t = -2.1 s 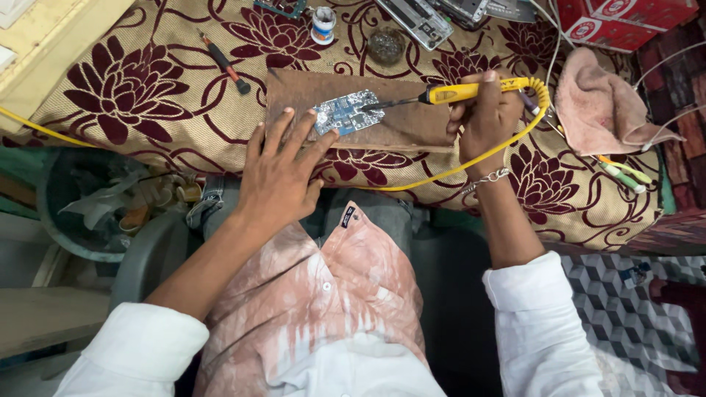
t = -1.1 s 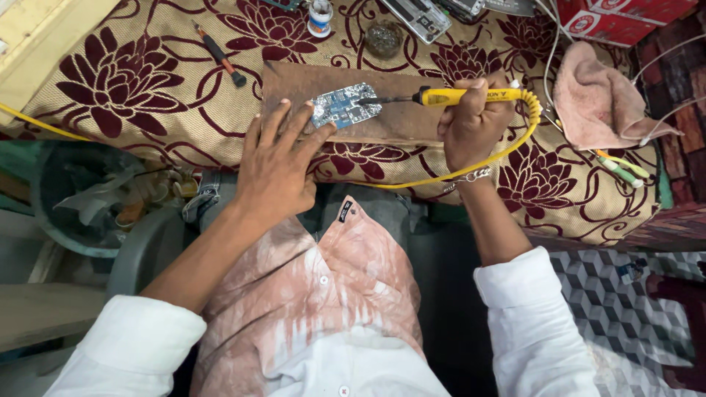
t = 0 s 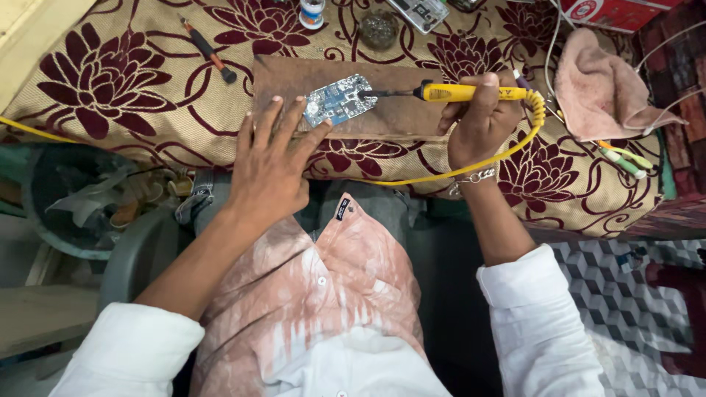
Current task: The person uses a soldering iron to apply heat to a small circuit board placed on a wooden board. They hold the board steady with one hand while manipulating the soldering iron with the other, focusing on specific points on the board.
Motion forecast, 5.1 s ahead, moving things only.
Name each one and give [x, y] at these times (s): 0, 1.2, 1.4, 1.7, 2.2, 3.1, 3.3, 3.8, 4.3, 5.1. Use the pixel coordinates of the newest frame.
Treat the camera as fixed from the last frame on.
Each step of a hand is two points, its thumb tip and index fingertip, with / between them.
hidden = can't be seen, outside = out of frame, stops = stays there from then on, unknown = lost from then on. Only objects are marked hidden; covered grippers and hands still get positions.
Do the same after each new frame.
yellow soldering iron: [446, 93] [446, 88] [450, 85] [446, 88] [444, 89] [453, 75] [457, 38] [441, 32] [425, 33] [453, 37]
round dark flux tin: [378, 30] [378, 30] [378, 30] [378, 30] [378, 30] [378, 30] [378, 30] [378, 30] [375, 29] [362, 50]
right hand: [495, 74]/[466, 87] [495, 68]/[467, 84] [501, 67]/[470, 81] [499, 69]/[466, 82] [493, 69]/[466, 86] [505, 59]/[475, 69] [486, 24]/[462, 32] [458, 19]/[443, 31] [456, 14]/[440, 29] [489, 18]/[474, 35]

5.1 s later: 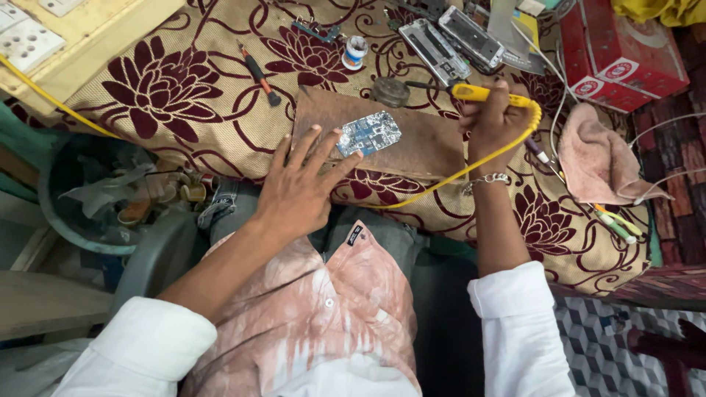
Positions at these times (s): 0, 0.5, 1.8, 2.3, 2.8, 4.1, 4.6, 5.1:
yellow soldering iron: [471, 93] [471, 102] [430, 65] [440, 62] [459, 96] [434, 32] [421, 40] [431, 25]
round dark flux tin: [389, 92] [386, 90] [375, 44] [412, 39] [400, 59] [391, 12] [373, 25] [374, 23]
left hand: [322, 197]/[358, 154] [323, 198]/[357, 154] [323, 197]/[359, 154] [325, 197]/[359, 153] [324, 199]/[359, 154] [328, 197]/[362, 156] [336, 194]/[367, 156] [337, 197]/[369, 157]
right hand: [505, 82]/[490, 94] [508, 89]/[490, 98] [450, 58]/[436, 64] [452, 56]/[444, 57] [490, 84]/[472, 91] [445, 21]/[440, 14] [437, 8]/[424, 18] outside/[444, 2]

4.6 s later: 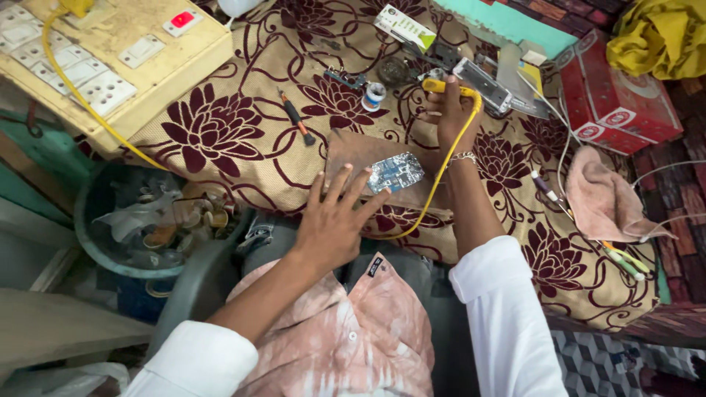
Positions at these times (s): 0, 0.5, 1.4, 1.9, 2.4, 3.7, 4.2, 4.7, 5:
yellow soldering iron: [437, 86] [447, 74] [446, 53] [436, 47] [437, 45] [482, 83] [472, 136] [454, 140] [455, 142]
small blue circuit board: [395, 173] [396, 175] [404, 179] [404, 179] [405, 180] [403, 176] [388, 174] [378, 170] [379, 170]
round dark flux tin: [393, 72] [394, 70] [394, 70] [393, 68] [396, 66] [420, 119] stops
left hand: [354, 224]/[386, 189] [356, 227]/[388, 190] [368, 233]/[395, 196] [367, 232]/[396, 198] [369, 234]/[397, 197] [366, 228]/[394, 193] [343, 224]/[377, 188] [333, 229]/[367, 188] [329, 226]/[369, 186]
right hand: [453, 60]/[440, 68] [467, 45]/[459, 55] [462, 18]/[448, 31] [442, 5]/[435, 33] outside/[443, 16] [496, 45]/[490, 66] [504, 131]/[487, 120] [470, 142]/[455, 130] [483, 142]/[458, 133]

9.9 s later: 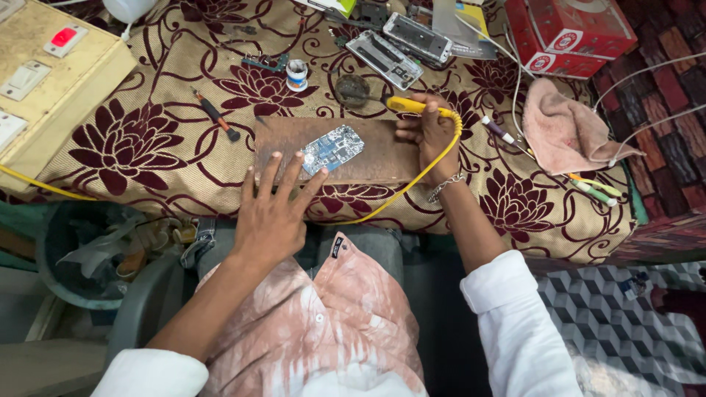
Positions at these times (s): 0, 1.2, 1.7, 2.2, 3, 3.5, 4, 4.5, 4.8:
yellow soldering iron: [405, 105] [400, 103] [397, 103] [396, 102] [395, 112] [388, 107] [394, 105] [433, 118] [428, 122]
round dark flux tin: [352, 90] [352, 90] [352, 90] [352, 90] [352, 90] [347, 85] [343, 84] [336, 86] [336, 86]
right hand: [432, 94]/[413, 93] [403, 111]/[402, 98] [404, 115]/[401, 95] [400, 113]/[399, 94] [386, 119]/[395, 106] [384, 122]/[388, 100] [415, 102]/[401, 98] [492, 94]/[451, 105] [482, 94]/[447, 108]

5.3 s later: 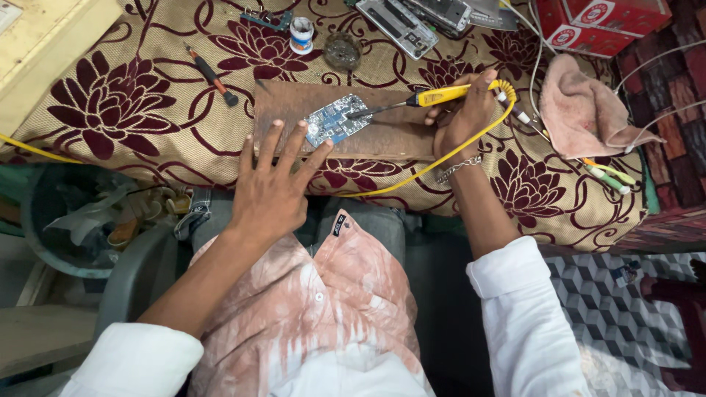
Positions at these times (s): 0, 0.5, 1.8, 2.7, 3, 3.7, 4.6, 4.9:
yellow soldering iron: [438, 96] [438, 94] [440, 97] [421, 113] [414, 121] [408, 124] [409, 127] [415, 121]
left hand: [296, 193]/[329, 142] [297, 194]/[329, 142] [297, 192]/[329, 141] [303, 189]/[328, 142] [298, 181]/[328, 142] [314, 178]/[331, 139] [316, 157]/[335, 138] [319, 154]/[336, 136]
right hand: [499, 70]/[460, 83] [500, 70]/[460, 82] [500, 70]/[462, 86] [455, 95]/[450, 102] [443, 105]/[442, 112] [434, 114]/[433, 119] [436, 122]/[431, 119] [445, 114]/[438, 113]

